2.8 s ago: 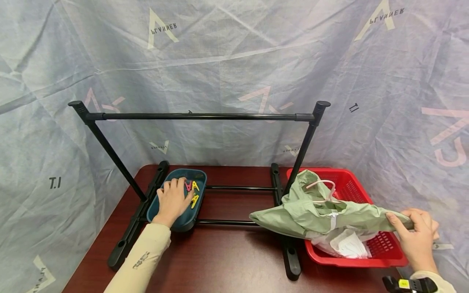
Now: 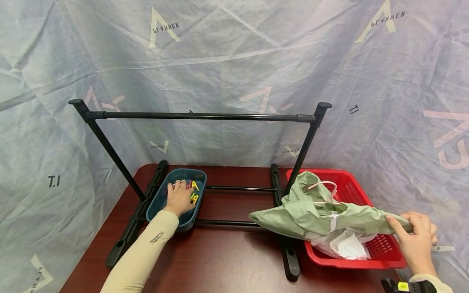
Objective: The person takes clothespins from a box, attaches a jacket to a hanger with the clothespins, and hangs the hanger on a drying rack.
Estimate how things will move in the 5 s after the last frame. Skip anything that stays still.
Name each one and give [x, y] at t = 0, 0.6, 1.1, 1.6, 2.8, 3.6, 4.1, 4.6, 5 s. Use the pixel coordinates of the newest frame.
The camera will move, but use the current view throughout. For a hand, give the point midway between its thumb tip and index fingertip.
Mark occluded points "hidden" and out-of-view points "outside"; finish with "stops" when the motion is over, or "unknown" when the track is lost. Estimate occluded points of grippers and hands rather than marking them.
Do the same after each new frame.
yellow clothespin: [195, 199] [195, 199] [195, 199] [195, 199] [193, 192] [197, 186] [202, 186] [210, 187] [217, 189]
left hand: [195, 199] [194, 200] [193, 201] [192, 202] [190, 194] [194, 187] [200, 186] [207, 187] [214, 189]

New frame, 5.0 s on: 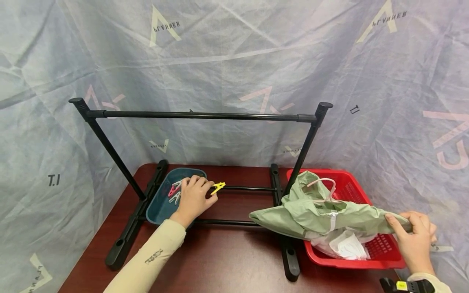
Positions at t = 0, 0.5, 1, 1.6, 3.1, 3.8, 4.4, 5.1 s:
yellow clothespin: [218, 188] [229, 191] [240, 195] [253, 199] [296, 217] [305, 217] [311, 215] [315, 208]
left hand: [214, 188] [226, 193] [236, 196] [250, 200] [291, 218] [300, 217] [306, 214] [308, 209]
right hand: [394, 220] [394, 221] [395, 221] [393, 221] [394, 220] [392, 216] [392, 213] [388, 209]

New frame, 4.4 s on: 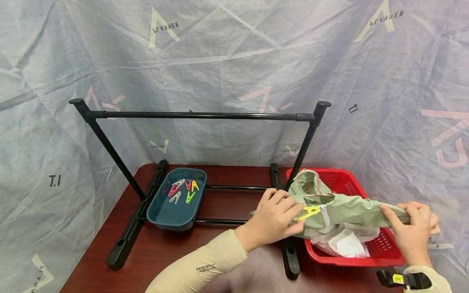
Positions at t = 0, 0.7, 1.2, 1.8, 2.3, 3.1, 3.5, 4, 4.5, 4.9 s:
yellow clothespin: [309, 212] [314, 206] [320, 206] [325, 203] [330, 201] [332, 198] [333, 197] [334, 196] stops
left hand: [304, 212] [307, 207] [313, 206] [318, 203] [322, 201] [326, 198] [328, 196] [328, 196] [331, 196] [332, 193]
right hand: [390, 211] [386, 207] [385, 207] stops

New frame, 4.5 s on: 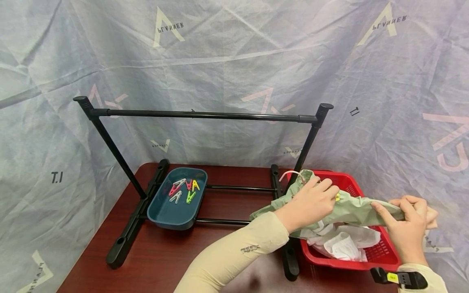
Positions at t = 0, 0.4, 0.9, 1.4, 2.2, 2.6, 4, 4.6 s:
yellow clothespin: [337, 197] [338, 197] [342, 198] [342, 199] [342, 199] [342, 199] [344, 201] [346, 202]
left hand: [332, 198] [333, 195] [336, 196] [336, 195] [340, 199] [337, 202] [293, 213] [277, 205]

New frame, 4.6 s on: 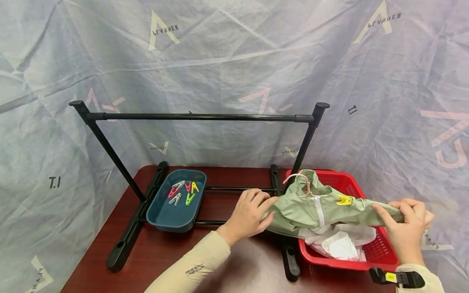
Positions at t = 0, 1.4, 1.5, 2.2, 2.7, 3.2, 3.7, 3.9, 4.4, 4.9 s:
left hand: [275, 205] [250, 203] [249, 203] [237, 201] [227, 199] [218, 196] [210, 195] [207, 195] [197, 194] [186, 194]

